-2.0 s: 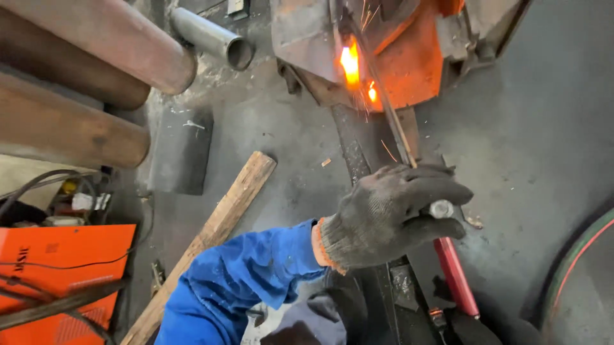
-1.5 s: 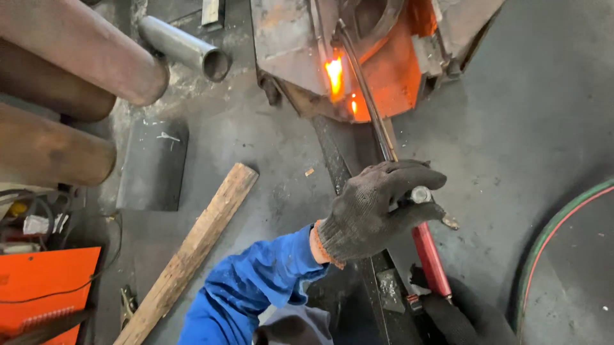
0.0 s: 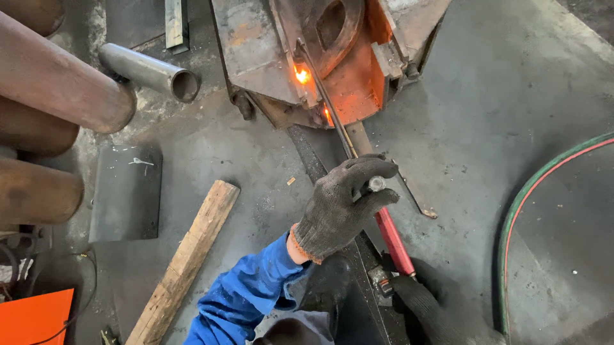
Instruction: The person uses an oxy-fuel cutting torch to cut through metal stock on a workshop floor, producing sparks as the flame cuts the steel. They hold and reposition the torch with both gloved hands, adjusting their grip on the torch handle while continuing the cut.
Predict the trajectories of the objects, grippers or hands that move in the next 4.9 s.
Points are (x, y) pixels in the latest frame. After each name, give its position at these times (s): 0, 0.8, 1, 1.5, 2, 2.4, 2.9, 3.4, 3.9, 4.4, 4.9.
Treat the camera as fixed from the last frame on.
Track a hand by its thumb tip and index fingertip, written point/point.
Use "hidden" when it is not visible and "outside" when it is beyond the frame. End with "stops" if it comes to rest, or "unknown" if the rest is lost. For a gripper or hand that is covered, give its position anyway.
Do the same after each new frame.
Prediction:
right hand: (392, 275)/(397, 267) (391, 279)/(399, 261) (389, 278)/(399, 265) (388, 282)/(399, 269) (388, 281)/(395, 266) (386, 282)/(395, 268) (386, 284)/(395, 270) (384, 281)/(396, 271) (381, 283)/(394, 268) (380, 278)/(389, 269) (376, 278)/(389, 265)

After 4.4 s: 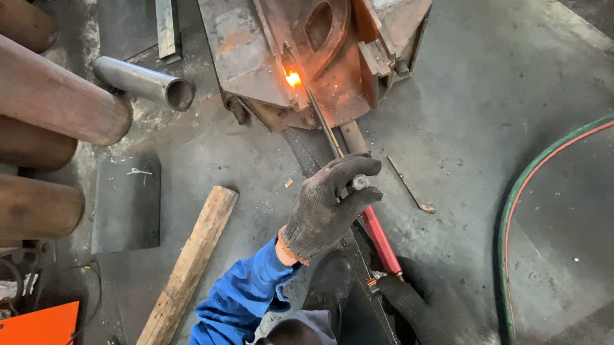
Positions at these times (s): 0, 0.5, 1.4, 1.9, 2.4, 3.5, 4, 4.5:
left hand: (376, 198)/(374, 165) (375, 196)/(369, 165) (376, 199)/(368, 168) (376, 197)/(367, 167) (373, 196)/(362, 164) (371, 198)/(359, 167) stops
right hand: (378, 275)/(387, 266) (374, 275)/(386, 261) (373, 275)/(383, 261) (375, 277)/(381, 266) (376, 278)/(375, 261) (366, 276)/(375, 270) stops

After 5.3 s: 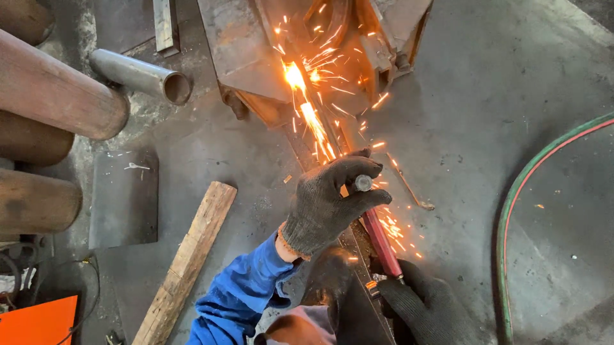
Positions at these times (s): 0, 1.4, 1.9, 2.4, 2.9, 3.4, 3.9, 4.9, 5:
left hand: (386, 200)/(373, 168) (388, 210)/(373, 176) (386, 209)/(373, 177) (388, 214)/(375, 178) (389, 215)/(375, 180) (385, 212)/(371, 176) stops
right hand: (379, 278)/(383, 267) (380, 288)/(383, 271) (382, 293)/(384, 272) (384, 298)/(386, 272) (382, 298)/(385, 276) (381, 294)/(383, 270) (376, 285)/(384, 274) (381, 295)/(382, 271) (381, 295)/(383, 271)

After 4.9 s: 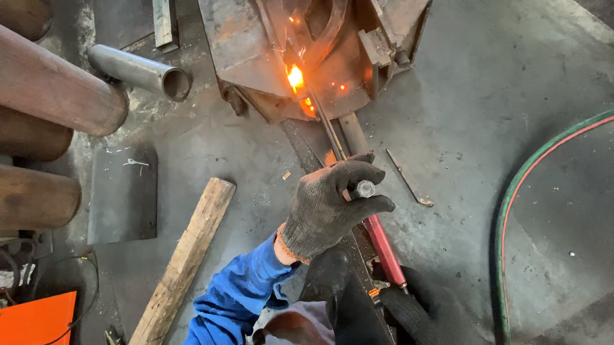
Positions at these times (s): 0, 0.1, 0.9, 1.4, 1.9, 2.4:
left hand: (389, 207)/(376, 174) (389, 208)/(376, 174) (391, 211)/(379, 177) (390, 215)/(377, 179) (391, 217)/(377, 179) (396, 223)/(380, 184)
right hand: (384, 291)/(385, 267) (384, 291)/(385, 267) (385, 298)/(385, 272) (386, 301)/(386, 272) (382, 301)/(385, 276) (390, 308)/(390, 280)

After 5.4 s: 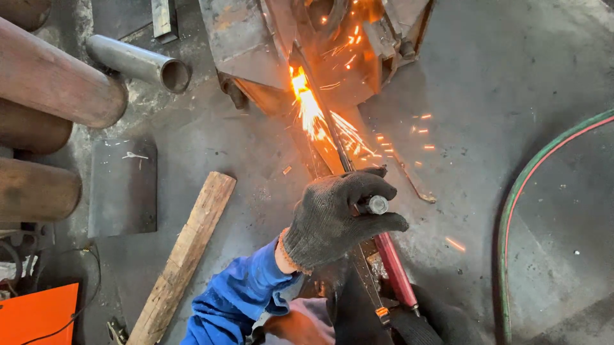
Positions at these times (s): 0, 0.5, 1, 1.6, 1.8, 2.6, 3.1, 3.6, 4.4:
oxy-fuel cutting torch with red handle: (350, 172) (352, 170) (371, 163) (424, 164) (403, 185) (387, 200) (401, 216) (420, 257) (368, 258)
left hand: (402, 229)/(387, 189) (403, 226)/(388, 189) (416, 227)/(407, 187) (468, 252)/(461, 212) (452, 269)/(446, 230) (438, 256)/(431, 235) (454, 273)/(447, 251) (471, 337)/(469, 313) (394, 321)/(388, 289)

